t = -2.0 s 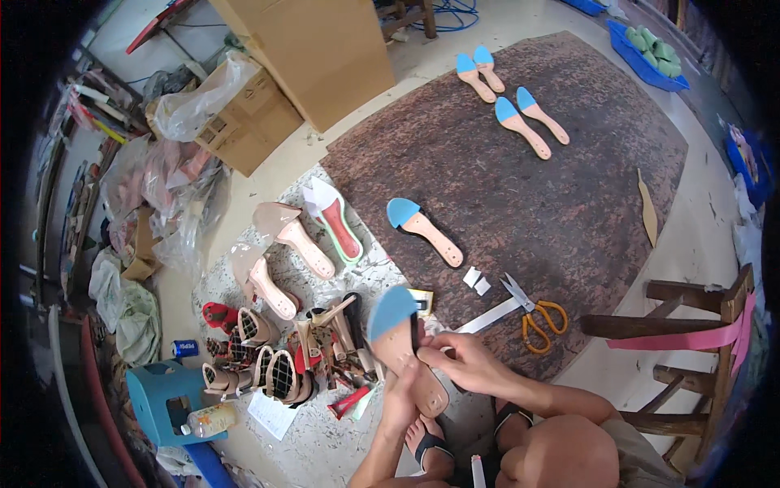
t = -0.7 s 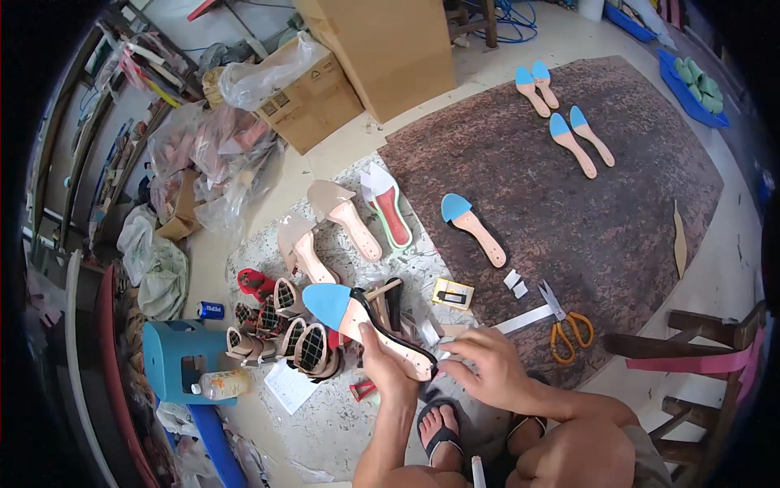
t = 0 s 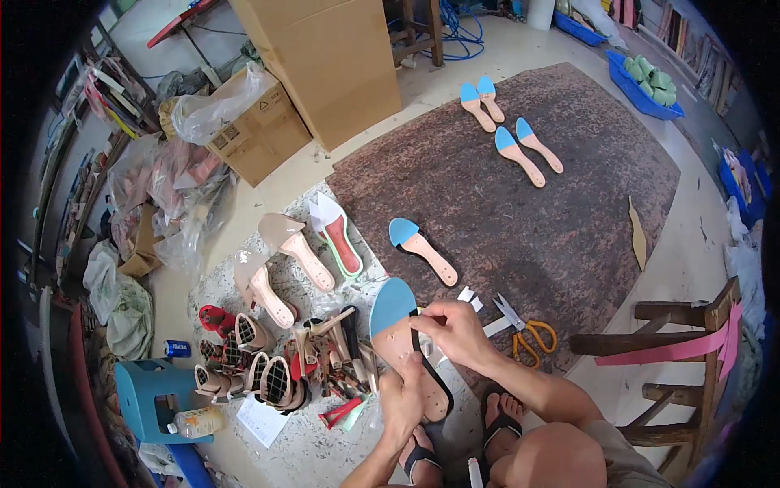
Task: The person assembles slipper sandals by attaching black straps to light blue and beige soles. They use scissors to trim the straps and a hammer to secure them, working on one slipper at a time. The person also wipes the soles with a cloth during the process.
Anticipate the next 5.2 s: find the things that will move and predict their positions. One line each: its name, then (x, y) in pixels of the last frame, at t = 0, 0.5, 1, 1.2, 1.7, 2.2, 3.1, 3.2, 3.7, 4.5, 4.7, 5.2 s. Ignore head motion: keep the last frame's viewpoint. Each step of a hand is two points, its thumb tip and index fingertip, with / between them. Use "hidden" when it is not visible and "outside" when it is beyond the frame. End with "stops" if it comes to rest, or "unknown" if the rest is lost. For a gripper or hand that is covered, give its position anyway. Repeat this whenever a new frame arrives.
beige insole with blue toe: (405, 348) (356, 355) (419, 379) (429, 403) (425, 430) (424, 420) (424, 418) (423, 416) stops
black edging strip: (422, 354) (380, 358) (452, 391) (458, 396) (433, 378) (418, 374) (416, 385) (414, 384) (411, 384) (407, 386) (407, 387) (412, 381)
left hand: (408, 355)/(419, 373) (364, 360)/(388, 346) (422, 399)/(413, 367) (431, 418)/(425, 403) (421, 415)/(440, 416) (395, 388)/(424, 390) (390, 382)/(427, 377) (387, 380)/(426, 374) (389, 379)/(415, 381) (381, 377)/(407, 381) (382, 378)/(407, 380) (389, 373)/(409, 376)
right hand: (412, 320)/(419, 322) (417, 392)/(414, 371) (459, 388)/(446, 378) (468, 403)/(471, 389) (456, 353)/(458, 358) (447, 374)/(443, 374) (438, 401)/(437, 399) (438, 402)/(437, 399) (437, 400)/(435, 395) (437, 405)/(435, 400) (434, 407)/(435, 403) (420, 379)/(421, 375)

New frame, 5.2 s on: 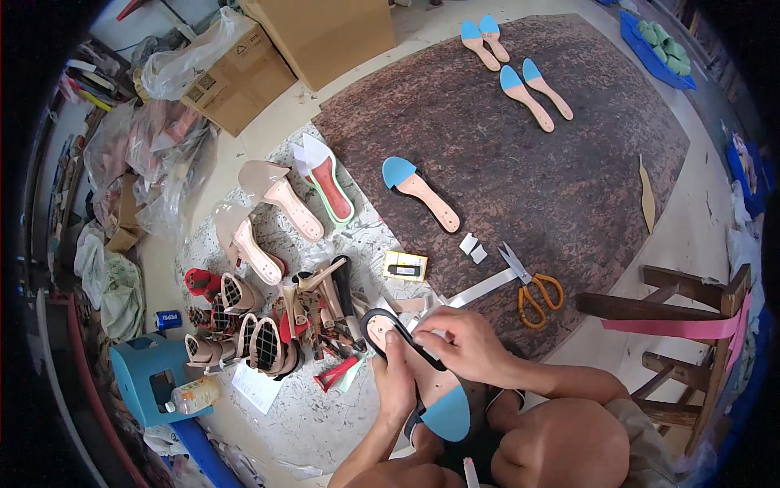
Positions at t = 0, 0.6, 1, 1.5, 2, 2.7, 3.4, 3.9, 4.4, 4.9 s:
beige insole with blue toe: (423, 375) (408, 370) (397, 360) (372, 361) (373, 359) (393, 342) (395, 325) (405, 329) (396, 335) (401, 344)
orange-handled scissors: (529, 282) (529, 282) (529, 282) (529, 282) (529, 282) (525, 282) (458, 352) (471, 355) (500, 343) (531, 267)
black edging strip: (413, 342) (403, 344) (411, 347) (395, 348) (388, 342) (400, 325) (407, 305) (410, 310) (390, 310) (391, 320)
left hand: (387, 333)/(409, 335) (379, 332)/(396, 332) (402, 345)/(416, 338) (369, 341)/(384, 340) (373, 338)/(384, 335) (390, 322)/(404, 324) (387, 309)/(399, 307) (403, 310)/(413, 308) (403, 317)/(415, 315) (415, 326)/(413, 324)
right hand: (423, 341)/(423, 335) (429, 365)/(434, 358) (439, 363)/(433, 343) (463, 370)/(470, 373) (466, 381)/(473, 377) (535, 304)/(541, 276) (450, 380)/(443, 341) (460, 383)/(463, 338) (488, 359)/(496, 323) (462, 329)/(458, 319)

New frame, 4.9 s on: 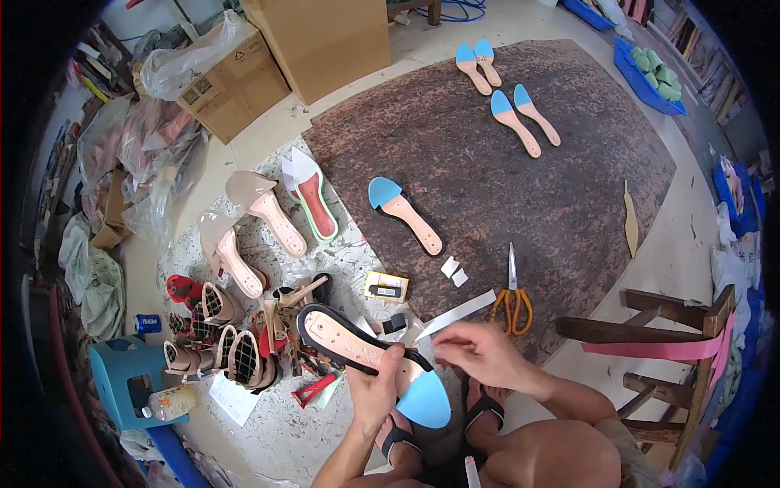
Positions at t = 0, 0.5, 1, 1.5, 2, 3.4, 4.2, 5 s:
beige insole with blue toe: (380, 364) (373, 358) (396, 369) (414, 371) (427, 386) (379, 334) (297, 353) (385, 322)
black edging strip: (372, 340) (371, 334) (393, 335) (415, 341) (390, 321) (390, 329) (306, 363) (411, 344)
left hand: (395, 347)/(393, 344) (376, 341)/(373, 337) (377, 339)/(402, 369) (405, 348)/(416, 364) (444, 376)/(439, 371) (383, 364)/(319, 339) (274, 327)/(297, 353) (322, 324)/(371, 303)
right hand: (442, 352)/(438, 342) (412, 370)/(414, 356) (411, 356)/(420, 353) (398, 314)/(404, 316) (380, 354)/(381, 329) (400, 345)/(406, 335) (373, 390)/(373, 381) (403, 302)/(402, 312)

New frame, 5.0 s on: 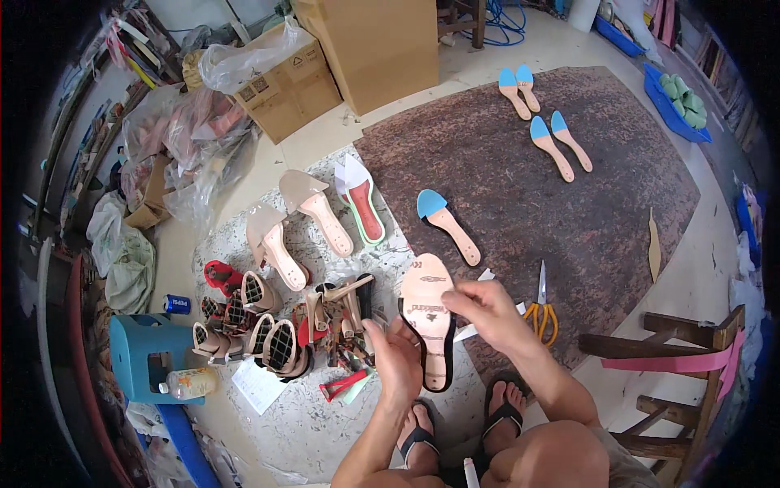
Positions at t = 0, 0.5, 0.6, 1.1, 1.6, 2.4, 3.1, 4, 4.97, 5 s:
beige insole with blue toe: (429, 317) (445, 312) (436, 312) (438, 307) (390, 305) (505, 207) (488, 206) stops
black edging strip: (450, 340) (436, 336) (428, 335) (439, 334) (395, 321) (490, 216) hidden hidden hidden hidden
dark leather toe piece: hidden hidden hidden hidden hidden hidden hidden (705, 412) (671, 350) (635, 352)
left hand: (367, 317)/(413, 303) (426, 323)/(444, 350) (420, 321)/(434, 347) (424, 321)/(434, 340) (384, 312)/(404, 322) (404, 331)/(409, 322) (397, 470)/(393, 410) (706, 338)/(655, 249) (522, 200)/(541, 216) (507, 210)/(543, 237)
right hand: (447, 300)/(443, 311) (478, 279)/(462, 282) (490, 273)/(474, 265) (438, 316)/(464, 264) (421, 380)/(412, 338) (516, 225)/(513, 225) (576, 284)/(567, 270) (707, 419)/(720, 404) (698, 354)/(707, 316) (659, 353)/(665, 317)

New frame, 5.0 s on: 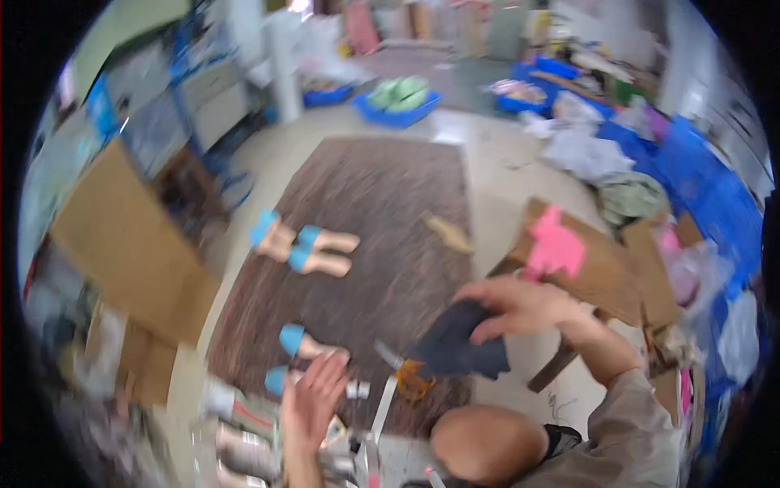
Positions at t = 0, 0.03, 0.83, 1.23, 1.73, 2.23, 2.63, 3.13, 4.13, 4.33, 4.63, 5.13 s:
beige insole with blue toe: (285, 381) (285, 381) (285, 381) (298, 382) (302, 411) (316, 414) (326, 403) (349, 464) stops
dark leather toe piece: (461, 343) (438, 369) (346, 471) (347, 471) (349, 471) (348, 463) (339, 469) stops
left hand: (286, 378)/(317, 359) (292, 380)/(334, 363) (314, 480)/(318, 458) (313, 483)/(316, 460) (331, 480)/(321, 462) (333, 472)/(324, 453) (329, 478)/(315, 458) (317, 471)/(328, 448) unknown
right hand: (489, 319)/(472, 292) (458, 350)/(442, 329) (337, 360)/(330, 339) (320, 385)/(312, 367) (342, 434)/(336, 422) (352, 439)/(346, 429) (363, 405)/(351, 398) (384, 464)/(378, 466) (384, 463)/(382, 466) (384, 464)/(382, 467) (382, 463)/(384, 467) (379, 459)/(384, 458)

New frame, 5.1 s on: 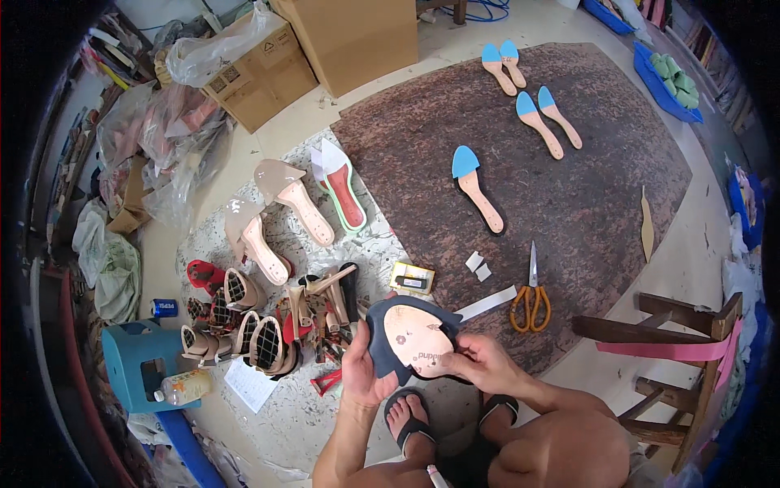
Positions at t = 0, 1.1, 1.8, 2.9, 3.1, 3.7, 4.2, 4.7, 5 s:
beige insole with blue toe: (474, 190) (474, 190) (474, 190) (438, 336) (427, 346) (425, 347) (424, 345) (431, 335) (440, 338)
beige insole with blue toe: (422, 345) (496, 257) (416, 196) (419, 206) stops
dark leather toe piece: (388, 322) (483, 204) (401, 180) stops
dark leather toe piece: hidden (406, 329) (350, 355) (382, 328) (392, 319) (391, 318) (392, 321) (398, 310) (408, 315)
left hand: (358, 318)/(396, 297) (371, 320)/(400, 311) (318, 361)/(320, 324) (353, 314)/(390, 290) (359, 315)/(396, 291) (361, 316)/(397, 291) (360, 316)/(396, 291) (388, 332)/(412, 311) (428, 349)/(429, 334)
right hand: (442, 360)/(443, 360) (524, 252)/(481, 266) (420, 225)/(429, 199) (465, 338)/(460, 344) (451, 357)/(446, 363) (449, 351)/(443, 357) (447, 351)/(442, 358) (451, 338)/(450, 341) (456, 333)/(448, 328)

